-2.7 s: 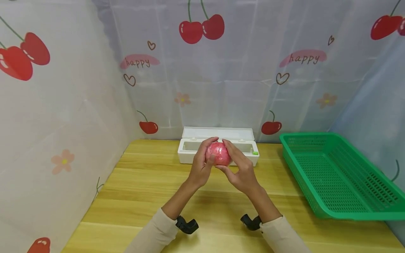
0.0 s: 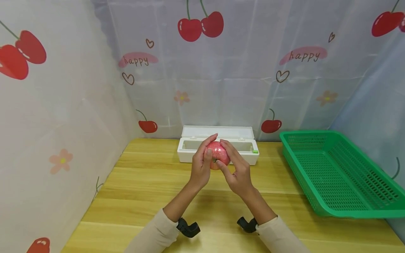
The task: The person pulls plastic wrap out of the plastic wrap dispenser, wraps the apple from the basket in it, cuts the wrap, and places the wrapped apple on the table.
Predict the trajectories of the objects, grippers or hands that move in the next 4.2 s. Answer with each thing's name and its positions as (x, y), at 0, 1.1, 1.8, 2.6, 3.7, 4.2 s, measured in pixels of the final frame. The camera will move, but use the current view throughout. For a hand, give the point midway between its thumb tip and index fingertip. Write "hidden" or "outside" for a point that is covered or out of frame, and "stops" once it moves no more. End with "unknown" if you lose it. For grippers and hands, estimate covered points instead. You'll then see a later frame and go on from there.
left hand: (216, 142) (212, 143) (210, 141) (211, 144) (208, 143) (205, 143)

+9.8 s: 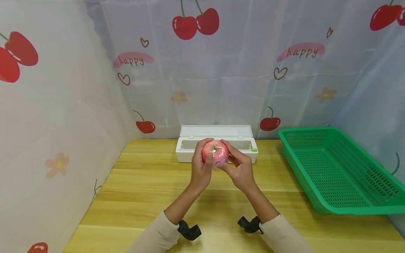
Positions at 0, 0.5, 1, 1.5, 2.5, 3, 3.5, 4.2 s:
left hand: (216, 145) (213, 143) (213, 144) (210, 143) (207, 139) stops

